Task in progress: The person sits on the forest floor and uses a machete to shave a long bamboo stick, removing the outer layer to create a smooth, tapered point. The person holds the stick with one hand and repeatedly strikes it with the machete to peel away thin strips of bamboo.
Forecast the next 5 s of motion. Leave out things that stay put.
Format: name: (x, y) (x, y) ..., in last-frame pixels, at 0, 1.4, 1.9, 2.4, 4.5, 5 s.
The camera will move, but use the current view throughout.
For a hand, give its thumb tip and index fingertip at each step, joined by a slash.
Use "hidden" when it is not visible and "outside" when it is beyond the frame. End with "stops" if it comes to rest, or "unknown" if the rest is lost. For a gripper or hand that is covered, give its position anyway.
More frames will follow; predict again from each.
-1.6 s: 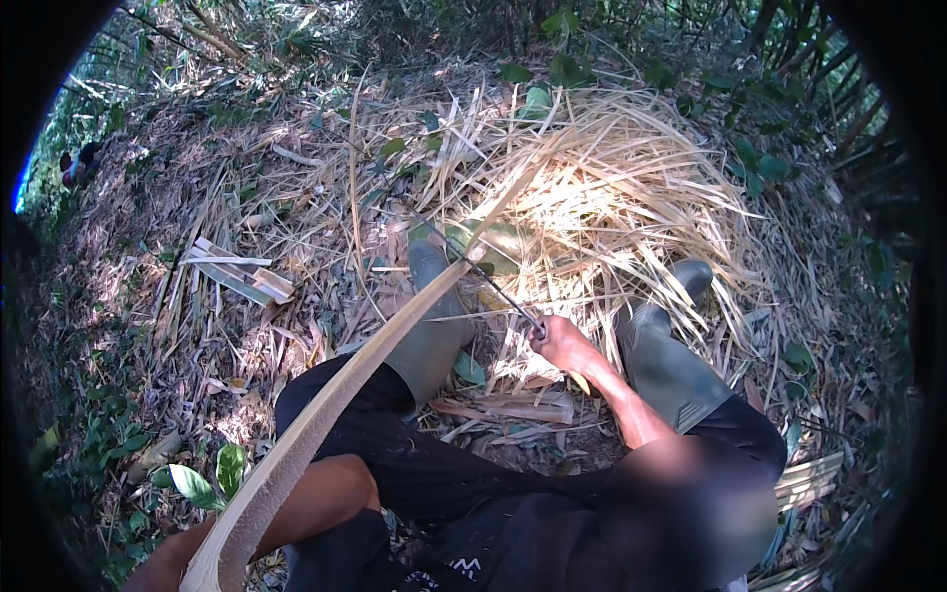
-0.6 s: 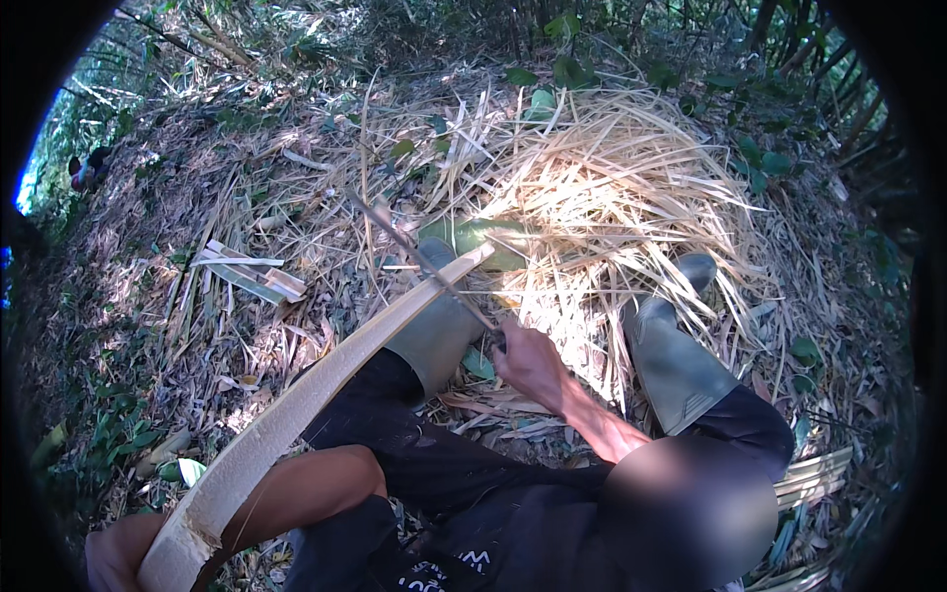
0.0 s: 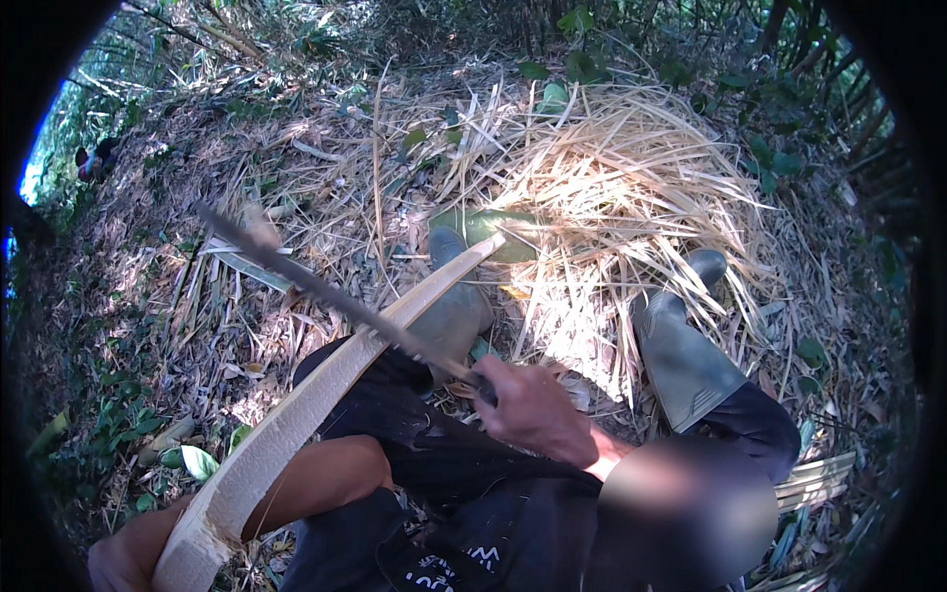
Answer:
long bamboo strip: (326, 382) (349, 363) (333, 364) (320, 365) hidden hidden
machete with wooden handle: (377, 321) (382, 307) (472, 269) (532, 271) (390, 306) (387, 294)
right hand: (484, 388)/(490, 376) (489, 355)/(492, 344) (535, 324)/(535, 313) (567, 327)/(571, 324) (493, 352)/(493, 342) (491, 340)/(493, 333)

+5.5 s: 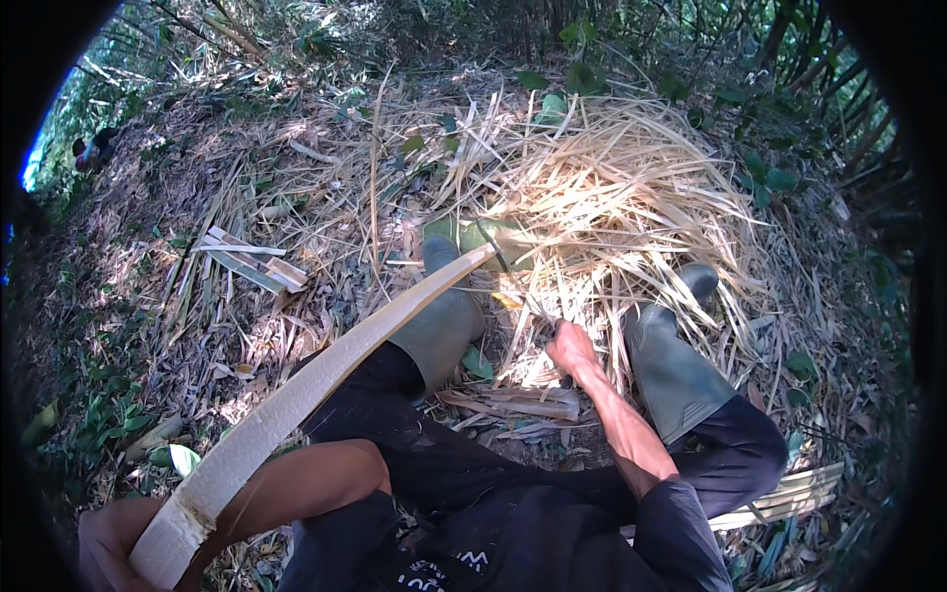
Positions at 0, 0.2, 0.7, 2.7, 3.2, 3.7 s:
long bamboo strip: (311, 385) (311, 394) (315, 411) hidden hidden (323, 380)
machete with wooden handle: (521, 287) (438, 288) (373, 331) (458, 282) (432, 290) (506, 279)
right hand: (557, 343)/(559, 340) (503, 368)/(509, 359) (472, 411)/(479, 398) (521, 343)/(523, 332) (516, 346)/(516, 335) (538, 340)/(541, 335)

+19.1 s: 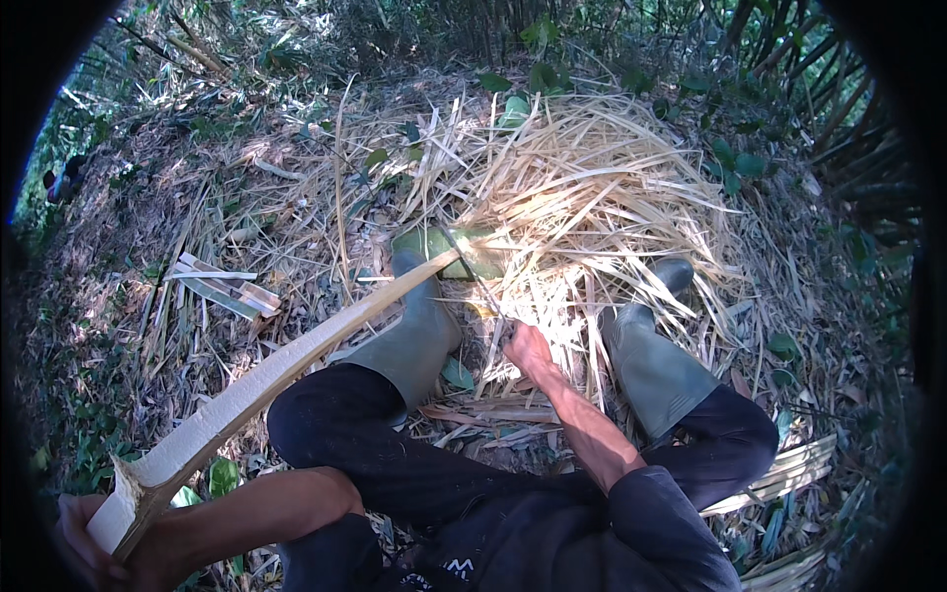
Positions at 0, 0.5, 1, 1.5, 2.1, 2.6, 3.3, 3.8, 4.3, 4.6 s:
long bamboo strip: hidden hidden (252, 400) (258, 454) outside outside (657, 293) (483, 304) (159, 582) (187, 589)
machete with wooden handle: (479, 284) (451, 292) (470, 304) (476, 320) (512, 313) (683, 194) (774, 310) (742, 281) (556, 413) (601, 413)
right hand: (508, 347)/(513, 343) (498, 355)/(501, 346) (505, 353)/(509, 345) (505, 375)/(505, 371) (536, 372)/(540, 369) (595, 349)/(604, 326) (718, 316)/(721, 315) (728, 282)/(707, 278) (555, 433)/(550, 433) (588, 440)/(583, 430)

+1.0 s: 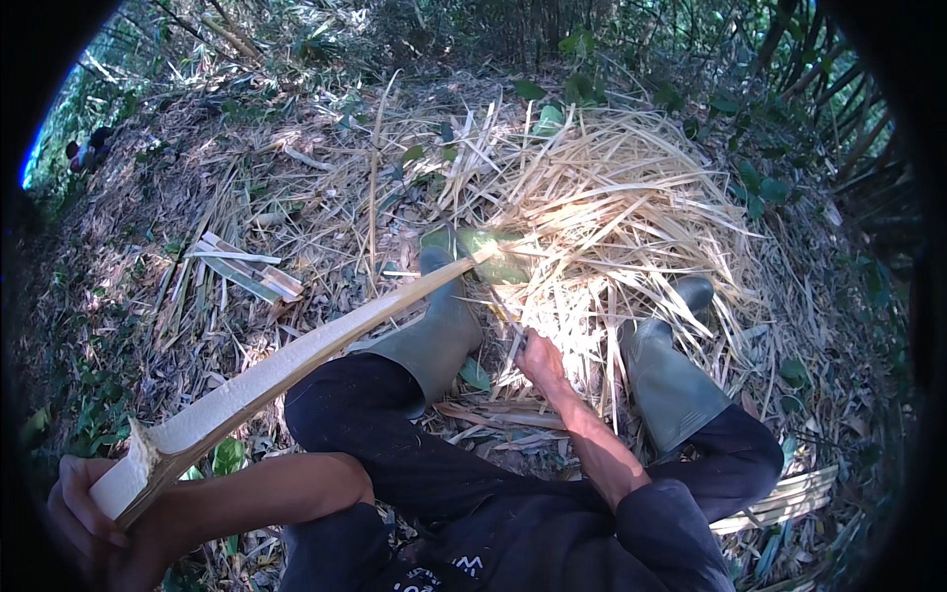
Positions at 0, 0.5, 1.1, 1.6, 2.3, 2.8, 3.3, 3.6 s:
long bamboo strip: (281, 370) (286, 422) outside (735, 587) (679, 304) (524, 292) (164, 545) (199, 553)
machete with wooden handle: (494, 302) (500, 317) (535, 314) (712, 207) (789, 328) (761, 296) (572, 414) (616, 418)
right hand: (524, 353)/(529, 346) (524, 374)/(524, 370) (554, 374)/(558, 372) (619, 350)/(629, 329) (736, 330)/(738, 330) (747, 296)/(728, 291) (569, 434)/(564, 434) (601, 443)/(596, 434)

